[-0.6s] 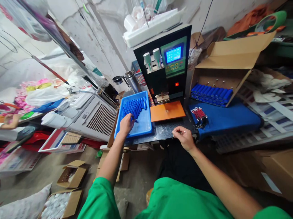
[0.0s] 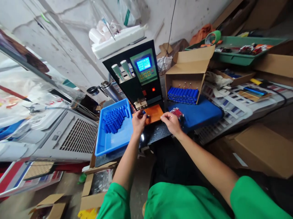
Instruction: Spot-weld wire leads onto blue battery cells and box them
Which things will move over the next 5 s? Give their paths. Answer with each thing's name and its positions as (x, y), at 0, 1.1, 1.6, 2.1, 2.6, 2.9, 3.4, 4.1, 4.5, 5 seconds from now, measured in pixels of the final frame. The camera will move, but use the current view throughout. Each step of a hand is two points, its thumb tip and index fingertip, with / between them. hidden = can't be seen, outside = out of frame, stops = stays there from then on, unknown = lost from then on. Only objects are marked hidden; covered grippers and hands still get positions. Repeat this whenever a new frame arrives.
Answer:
red and black wire lead: (160, 119) (147, 109) (147, 110) (147, 110) (147, 109) (147, 109) (149, 113) (150, 115) stops
left hand: (147, 113)/(145, 110) (148, 112)/(148, 111) (148, 113)/(148, 110) (148, 113)/(147, 110) (148, 113)/(147, 110) (148, 113)/(147, 110) (148, 113)/(148, 112) (145, 118)/(144, 115) (147, 118)/(147, 119) (148, 118)/(148, 119)
right hand: (161, 116)/(162, 119) (147, 108)/(147, 110) (146, 109)/(147, 111) (146, 109)/(147, 111) (146, 109)/(147, 111) (146, 109)/(147, 111) (149, 112)/(151, 114) (149, 110)/(153, 114) (149, 112)/(152, 114) (148, 115)/(150, 116)

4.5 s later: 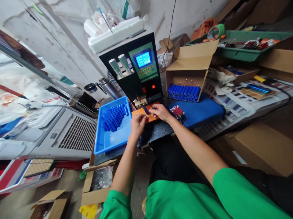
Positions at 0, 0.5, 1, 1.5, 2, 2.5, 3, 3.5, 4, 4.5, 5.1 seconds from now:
red and black wire lead: (149, 114) (148, 114) (152, 110) (151, 108) (149, 107) (147, 108) (146, 108) (146, 108) (146, 109) hidden hidden
left hand: (146, 116)/(147, 117) (147, 116)/(147, 117) (151, 118)/(151, 111) (147, 111)/(147, 110) (147, 112)/(148, 110) (148, 112)/(147, 108) (147, 112)/(147, 108) (147, 112)/(147, 108) (147, 112)/(148, 111) (148, 112)/(148, 109) (148, 112)/(147, 108)
right hand: (148, 110)/(151, 112) (148, 114)/(150, 114) (151, 105)/(153, 109) (152, 105)/(153, 109) (149, 105)/(151, 108) (145, 105)/(147, 109) stops

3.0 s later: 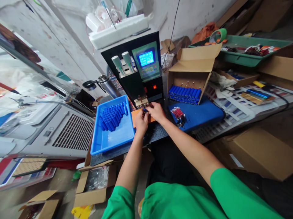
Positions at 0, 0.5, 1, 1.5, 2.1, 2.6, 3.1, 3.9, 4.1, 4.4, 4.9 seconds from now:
blue battery cell: (144, 112) (144, 112) (144, 113) (147, 110) (149, 110) (151, 110) (181, 94) (198, 92) (198, 89) stops
right hand: (146, 106)/(148, 109) (146, 106)/(148, 109) (146, 106)/(147, 109) (147, 110)/(148, 108) (147, 109)/(148, 109) (152, 111)/(152, 110) (182, 95)/(181, 100) (198, 89)/(194, 95) (197, 89)/(193, 94) (197, 88)/(192, 94) (194, 100)/(191, 100)

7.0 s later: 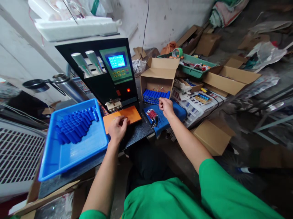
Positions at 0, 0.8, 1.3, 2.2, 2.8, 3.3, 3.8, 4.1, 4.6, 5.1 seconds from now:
blue battery cell: hidden hidden hidden (76, 146) (116, 120) (119, 118) stops
red and black wire lead: (160, 103) (127, 120) (118, 129) (120, 128) (124, 120) (125, 116) (122, 113) stops
left hand: (125, 118)/(124, 117) (126, 123)/(126, 123) (114, 131)/(115, 130) (83, 143)/(78, 139) (122, 120)/(121, 118) (124, 118)/(124, 116) stops
right hand: (159, 97)/(161, 101) (125, 112)/(127, 115) (118, 126)/(121, 127) (121, 122)/(123, 123) (126, 114)/(126, 116) (125, 112)/(126, 114) (121, 113)/(121, 115) (120, 113)/(120, 115) (121, 113)/(121, 114) (121, 115)/(122, 117)

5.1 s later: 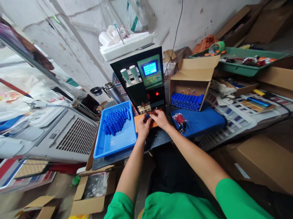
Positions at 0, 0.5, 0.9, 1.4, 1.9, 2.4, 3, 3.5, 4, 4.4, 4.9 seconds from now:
red and black wire lead: (150, 113) (152, 116) (153, 116) (152, 119) (152, 118) (151, 119) (155, 115) (154, 114) (153, 113) (150, 114) (150, 113)
left hand: (152, 117)/(152, 114) (149, 120)/(146, 115) (148, 125)/(147, 125) (150, 119)/(150, 121) (151, 118)/(151, 120) (148, 120)/(148, 119) (153, 123)/(151, 116) (151, 117)/(150, 116) stops

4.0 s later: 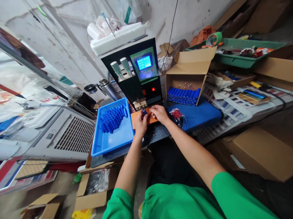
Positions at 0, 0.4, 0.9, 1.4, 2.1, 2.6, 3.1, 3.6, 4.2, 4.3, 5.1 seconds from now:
blue battery cell: (144, 113) (144, 113) (143, 113) (144, 114) (144, 114) (146, 114) (156, 110) (194, 89) (195, 88) stops
right hand: (148, 108)/(151, 111) (146, 110)/(147, 111) (145, 110)/(146, 111) (145, 109)/(146, 111) (145, 110)/(146, 111) (148, 114)/(147, 113) (155, 108)/(154, 110) (190, 95)/(191, 89) (192, 94)/(193, 89) (192, 95)/(193, 87) (174, 106)/(171, 106)

